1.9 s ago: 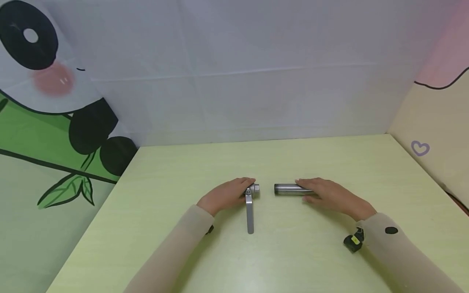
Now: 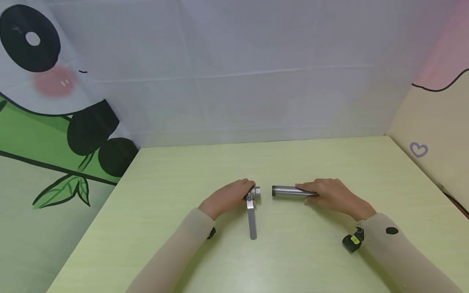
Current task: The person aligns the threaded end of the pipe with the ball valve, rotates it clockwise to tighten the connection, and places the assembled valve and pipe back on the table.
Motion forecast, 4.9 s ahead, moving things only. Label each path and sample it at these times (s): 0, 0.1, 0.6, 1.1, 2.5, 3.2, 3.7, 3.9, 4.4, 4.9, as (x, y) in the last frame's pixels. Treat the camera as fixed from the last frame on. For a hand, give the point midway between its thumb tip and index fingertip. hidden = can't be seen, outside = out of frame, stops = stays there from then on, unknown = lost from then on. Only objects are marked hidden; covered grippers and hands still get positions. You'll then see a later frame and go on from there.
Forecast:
steel ball valve with lever handle: (250, 198) (249, 197) (244, 196) (234, 202) (241, 188) (231, 202) (231, 202) (231, 203) (230, 203) (236, 201)
threaded steel pipe: (298, 192) (297, 192) (293, 189) (285, 197) (283, 182) (276, 199) (276, 200) (276, 201) (276, 202) (282, 199)
left hand: (245, 195) (244, 194) (246, 193) (238, 198) (244, 184) (235, 197) (236, 198) (235, 198) (235, 199) (240, 196)
right hand: (294, 194) (294, 193) (292, 191) (285, 200) (282, 183) (273, 196) (274, 197) (273, 200) (275, 204) (279, 197)

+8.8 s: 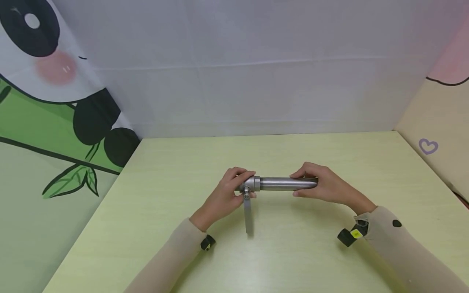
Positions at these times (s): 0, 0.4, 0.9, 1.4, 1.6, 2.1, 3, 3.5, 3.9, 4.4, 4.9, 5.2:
right hand: (286, 186) (286, 183) (286, 182) (287, 175) (289, 175) (288, 181) (288, 187) (288, 181) (290, 180) (288, 182) (290, 188) (290, 188)

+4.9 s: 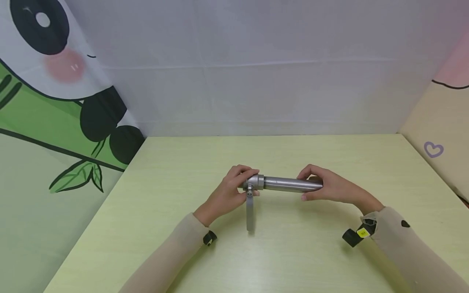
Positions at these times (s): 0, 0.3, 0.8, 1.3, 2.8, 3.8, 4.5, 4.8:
threaded steel pipe: (293, 185) (293, 184) (293, 183) (293, 183) (290, 179) (292, 179) (292, 179) (292, 175)
right hand: (292, 188) (292, 187) (292, 185) (292, 184) (288, 184) (290, 177) stops

